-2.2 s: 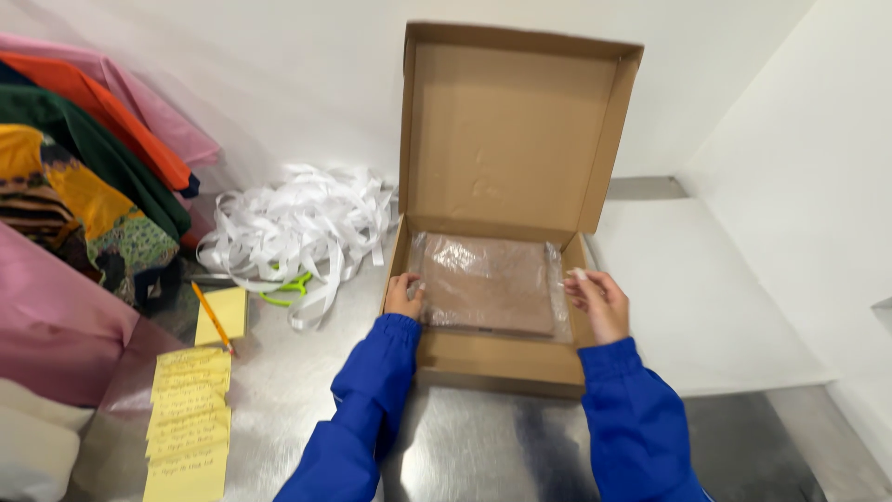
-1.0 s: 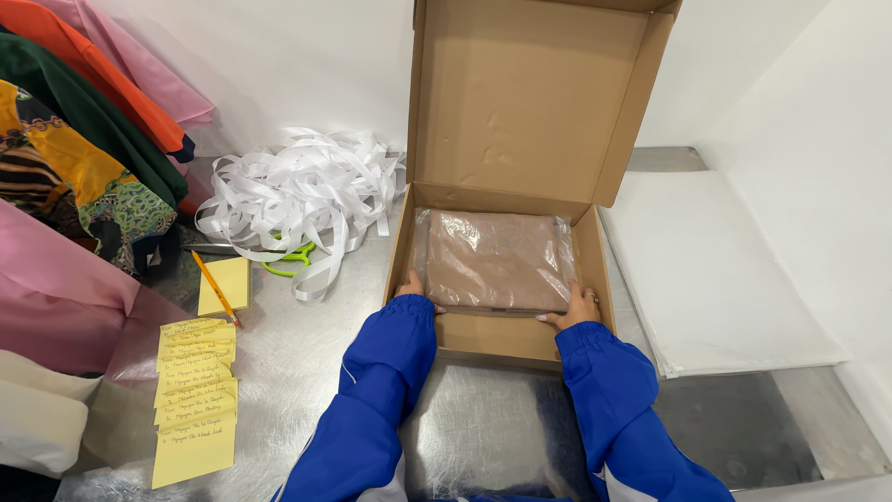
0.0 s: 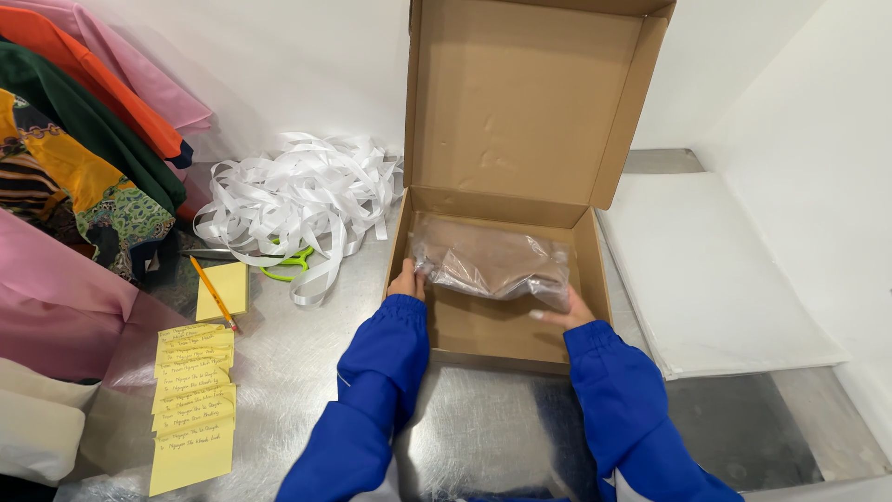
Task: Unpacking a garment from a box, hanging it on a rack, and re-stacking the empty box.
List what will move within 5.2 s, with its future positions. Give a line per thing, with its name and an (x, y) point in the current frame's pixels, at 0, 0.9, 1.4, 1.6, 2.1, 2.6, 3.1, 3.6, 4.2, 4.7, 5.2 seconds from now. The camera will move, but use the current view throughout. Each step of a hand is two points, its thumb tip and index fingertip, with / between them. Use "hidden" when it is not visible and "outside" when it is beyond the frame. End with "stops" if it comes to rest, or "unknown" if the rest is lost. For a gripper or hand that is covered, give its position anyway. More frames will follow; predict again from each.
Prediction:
clear plastic zip bag: (492, 265) (487, 306) (493, 298) (496, 295) (482, 299) (502, 313) (478, 318) (474, 303) (477, 311) (473, 297) (468, 304)
tan shirt with pink label: (492, 259) (484, 269) (496, 291) (495, 292) (480, 291) (490, 287) (479, 294) (473, 292) (472, 288) (471, 278) (470, 287)
left hand: (419, 273)/(415, 275) (381, 264)/(368, 235) (357, 244)/(344, 229) (495, 288)/(495, 260) (604, 318)/(612, 327) (481, 282)/(474, 283) (360, 278)/(352, 279) (564, 341)/(561, 319) (431, 308)/(424, 303) (401, 292)/(404, 286) (401, 307)/(388, 289)
right hand: (529, 314)/(545, 272) (613, 291)/(604, 268) (634, 297)/(613, 291) (617, 311)/(617, 307) (619, 320)/(610, 347) (640, 318)/(627, 343) (646, 303)/(626, 323) (628, 320)/(612, 320) (591, 308)/(597, 296) (456, 317)/(447, 309) (454, 322)/(453, 310)

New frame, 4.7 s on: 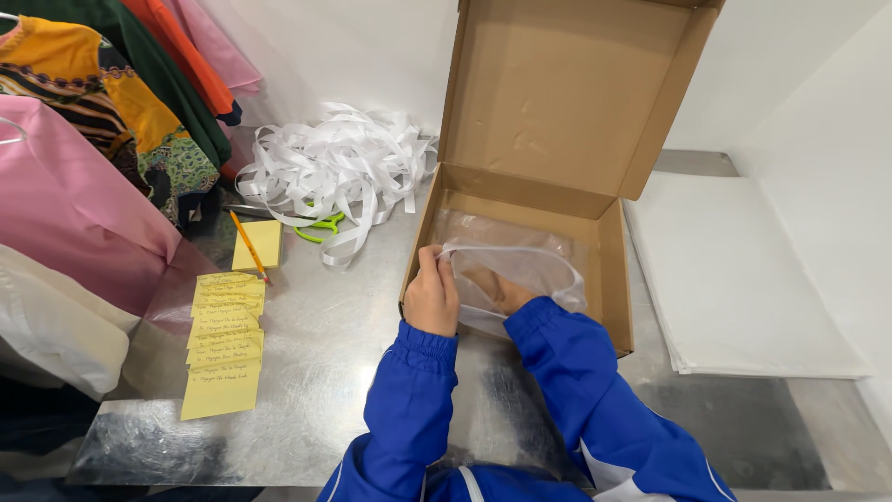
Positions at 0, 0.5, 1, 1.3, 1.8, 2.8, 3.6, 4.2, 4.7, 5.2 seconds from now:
clear plastic zip bag: (509, 272) (505, 277) (574, 225) (553, 235) (553, 254) (469, 207) (497, 226) stops
tan shirt with pink label: (505, 258) (504, 265) (539, 226) (524, 240) (583, 247) (683, 273) (540, 329) (498, 327) (507, 356) (525, 474)
left hand: (440, 261)/(443, 256) (439, 274)/(428, 256) (430, 230)/(418, 230) (446, 214)/(462, 221) (441, 187)/(448, 203) (332, 176)/(344, 190) (502, 279)/(509, 212) (452, 250)/(452, 250) (422, 270)/(422, 264) (429, 392)/(428, 373)
right hand: (483, 297)/(475, 289) (483, 300)/(482, 289) (539, 230)/(561, 209) (587, 213)/(591, 206) (628, 236)/(640, 231) (727, 282)/(747, 251) (544, 254)/(555, 231) (561, 414)/(553, 284) (604, 341)/(640, 311) (625, 460)/(626, 449)

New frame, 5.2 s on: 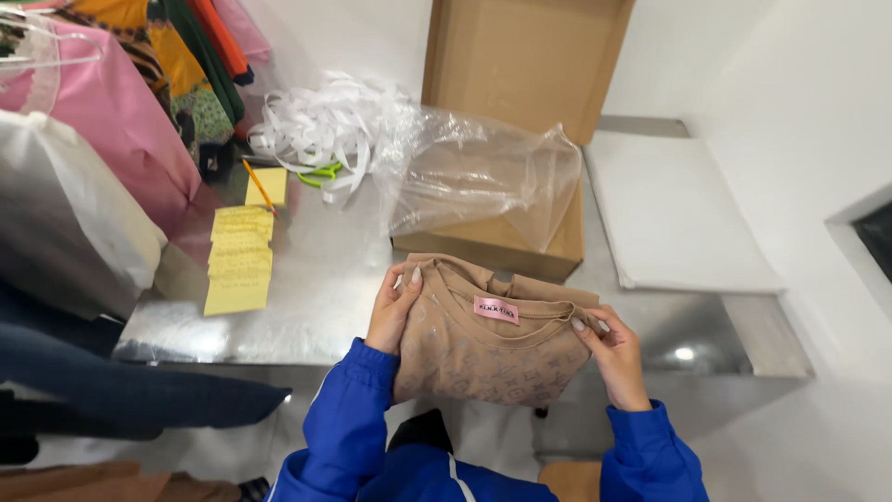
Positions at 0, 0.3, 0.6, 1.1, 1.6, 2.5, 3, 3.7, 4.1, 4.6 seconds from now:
tan shirt with pink label: (493, 335) (523, 418) (510, 468) (494, 483) (409, 453) (18, 418) (68, 392) (133, 285) (166, 221) (154, 200)
silver wire hanger: hidden hidden hidden hidden hidden (46, 31) (46, 31) (46, 31) (46, 31) (27, 36)
left hand: (417, 274)/(417, 264) (429, 386)/(413, 385) (440, 411)/(423, 424) (396, 392)/(368, 389) (302, 381)/(300, 392) outside outside outside/(18, 256) outside/(36, 179) outside/(16, 161)
right hand: (573, 321)/(574, 313) (608, 428)/(606, 425) (625, 460)/(632, 470) (612, 426)/(612, 432) (521, 376)/(518, 381) outside (92, 240)/(68, 183) (172, 134)/(164, 103) (161, 72)/(157, 34) (111, 30)/(139, 77)

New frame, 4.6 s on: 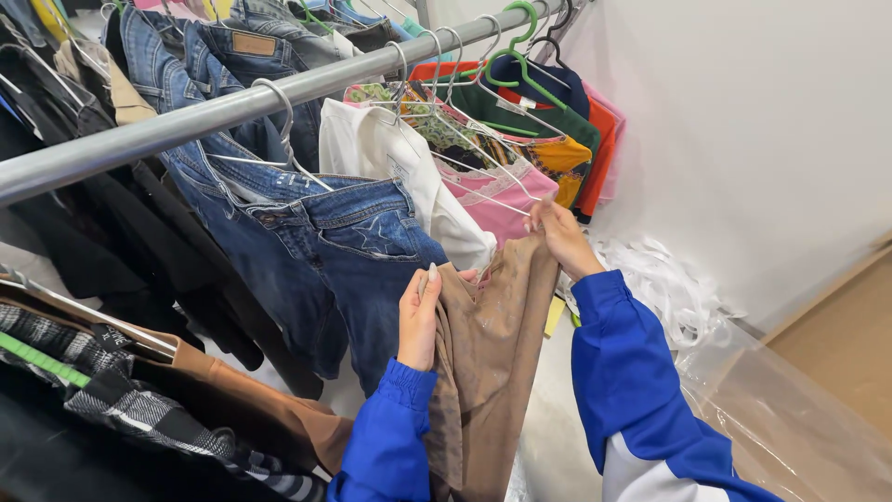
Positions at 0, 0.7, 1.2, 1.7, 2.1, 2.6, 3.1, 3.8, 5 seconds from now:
tan shirt with pink label: (491, 349) (477, 395) outside outside outside outside outside outside outside
silver wire hanger: (481, 167) (513, 175) (610, 365) (610, 479) outside outside outside outside outside
left hand: (440, 260)/(446, 293) (405, 283)/(414, 317) (438, 415)/(462, 415) outside outside outside outside outside outside
right hand: (541, 192)/(528, 225) (653, 268)/(626, 289) outside outside outside outside outside outside outside

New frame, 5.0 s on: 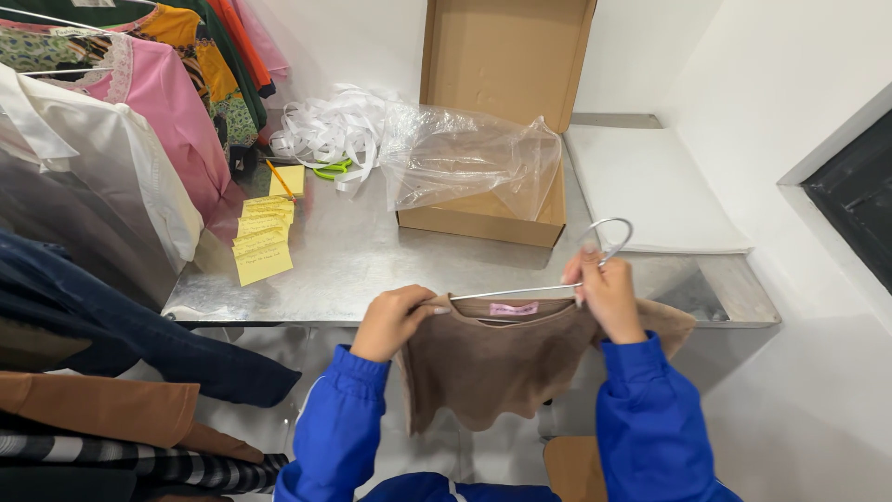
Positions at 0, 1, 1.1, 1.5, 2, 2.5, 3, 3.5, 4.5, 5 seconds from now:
tan shirt with pink label: (502, 356) (444, 352) (435, 347) (426, 352) (375, 354) (300, 336) (31, 297) outside (16, 329) (16, 329)
silver wire hanger: (557, 286) (424, 277) (407, 271) (389, 271) (284, 282) (118, 255) outside outside outside hidden
left hand: (438, 309)/(438, 301) (365, 289)/(362, 288) (348, 288)/(346, 287) (335, 285)/(335, 283) (158, 290)/(130, 286) (69, 262)/(92, 245) outside outside outside (275, 264)/(284, 252)
right hand: (588, 243)/(570, 285) (552, 310)/(552, 319) (557, 295)/(555, 303) (506, 311)/(516, 321) (431, 293)/(442, 306) (304, 271)/(313, 285) (54, 272)/(57, 274) outside (143, 240)/(140, 225) (455, 261)/(456, 255)

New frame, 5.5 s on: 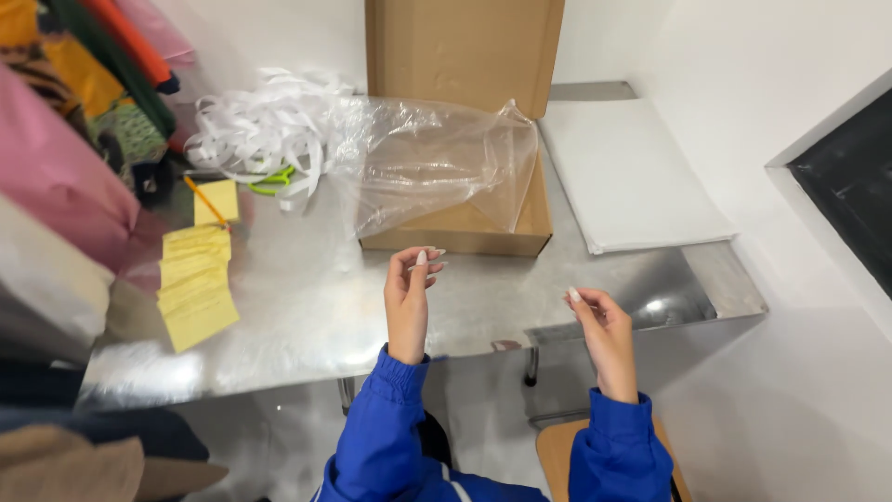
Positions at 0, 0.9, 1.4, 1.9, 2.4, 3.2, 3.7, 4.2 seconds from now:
clear plastic zip bag: (439, 165) (431, 160) (429, 158) (442, 169) (438, 176) (446, 204) (452, 209) (453, 209)
left hand: (422, 257)/(428, 252) (362, 194)/(361, 198) (337, 216)/(332, 217) (317, 215)/(315, 224) (316, 206)/(314, 208) (329, 201)/(328, 208) (337, 200)/(334, 206) (331, 196)/(318, 186)
right hand: (571, 294)/(569, 291) (505, 221)/(511, 227) (510, 202)/(513, 205) (561, 196)/(558, 194) (564, 190)/(567, 189) (553, 161)/(546, 165) (563, 160)/(549, 172) (575, 137)/(553, 157)

